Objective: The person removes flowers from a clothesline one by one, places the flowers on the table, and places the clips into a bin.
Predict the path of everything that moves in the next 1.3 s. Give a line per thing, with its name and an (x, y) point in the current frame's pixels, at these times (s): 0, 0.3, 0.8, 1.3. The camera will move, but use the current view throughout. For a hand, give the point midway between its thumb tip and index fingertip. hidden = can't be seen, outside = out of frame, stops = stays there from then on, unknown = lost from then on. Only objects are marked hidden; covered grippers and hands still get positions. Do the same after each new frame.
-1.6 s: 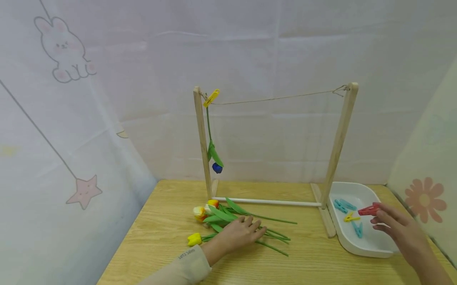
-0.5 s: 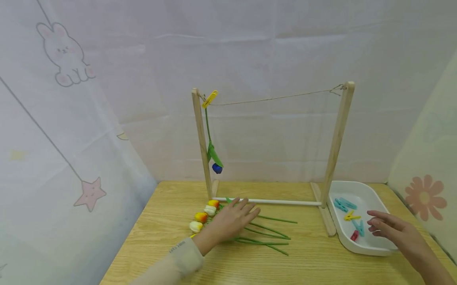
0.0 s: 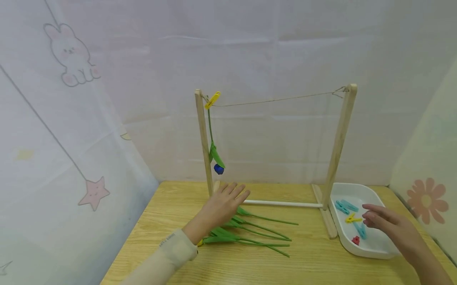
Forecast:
left hand: (238, 197) (232, 186) (227, 172) (221, 158)
right hand: (360, 211) (349, 202) (333, 188) (321, 174)

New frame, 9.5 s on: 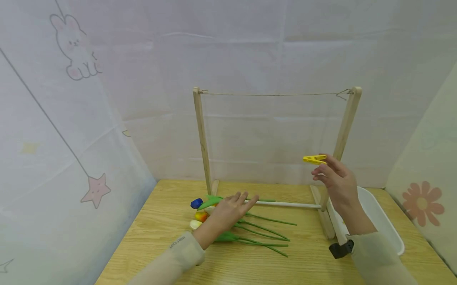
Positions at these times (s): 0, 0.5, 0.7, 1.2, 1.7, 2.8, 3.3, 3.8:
yellow clothespin: (315, 159) (327, 166) (334, 169) (349, 178) (362, 187) (396, 212) (391, 220) (375, 233)
blue tulip: (214, 201) (215, 205) (216, 206) (216, 207) (217, 209) (217, 211) (213, 210) (213, 210)
left hand: (243, 202) (244, 207) (245, 209) (246, 211) (248, 215) (248, 218) (245, 215) (236, 211)
right hand: (313, 160) (327, 167) (334, 171) (348, 180) (361, 188) (397, 215) (399, 218) (400, 218)

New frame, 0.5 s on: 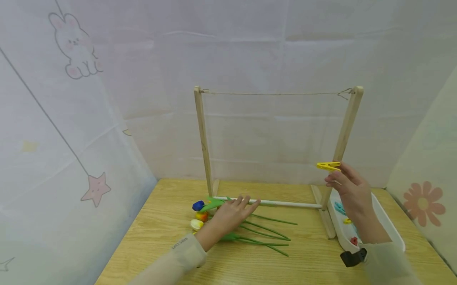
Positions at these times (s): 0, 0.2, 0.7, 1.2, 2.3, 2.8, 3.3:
yellow clothespin: (328, 166) (335, 169) (350, 178) (363, 186) (397, 212) (392, 220) (376, 233)
left hand: (245, 206) (246, 208) (246, 211) (248, 214) (249, 218) (246, 215) (236, 210)
right hand: (328, 167) (335, 171) (349, 179) (362, 188) (398, 215) (400, 219) (401, 219)

